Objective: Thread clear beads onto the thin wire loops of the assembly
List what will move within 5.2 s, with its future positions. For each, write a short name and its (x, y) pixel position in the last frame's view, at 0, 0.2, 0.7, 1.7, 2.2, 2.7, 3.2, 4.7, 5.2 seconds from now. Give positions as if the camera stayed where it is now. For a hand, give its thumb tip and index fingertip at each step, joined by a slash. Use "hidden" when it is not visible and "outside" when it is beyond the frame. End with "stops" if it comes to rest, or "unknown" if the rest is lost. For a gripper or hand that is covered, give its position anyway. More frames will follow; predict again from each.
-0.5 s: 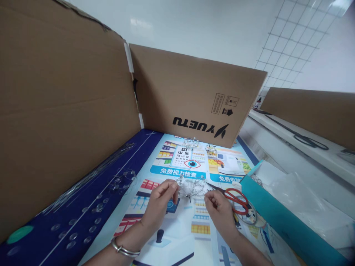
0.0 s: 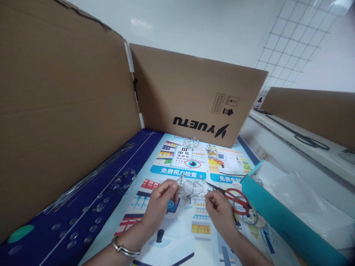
right hand: (209, 201)/(207, 202) (209, 201)/(207, 202) (208, 204)/(206, 207) (208, 207)/(205, 208) (208, 207)/(205, 208) (208, 206)/(204, 207) (208, 206)/(205, 208) (209, 197)/(209, 201) (207, 185)/(205, 183)

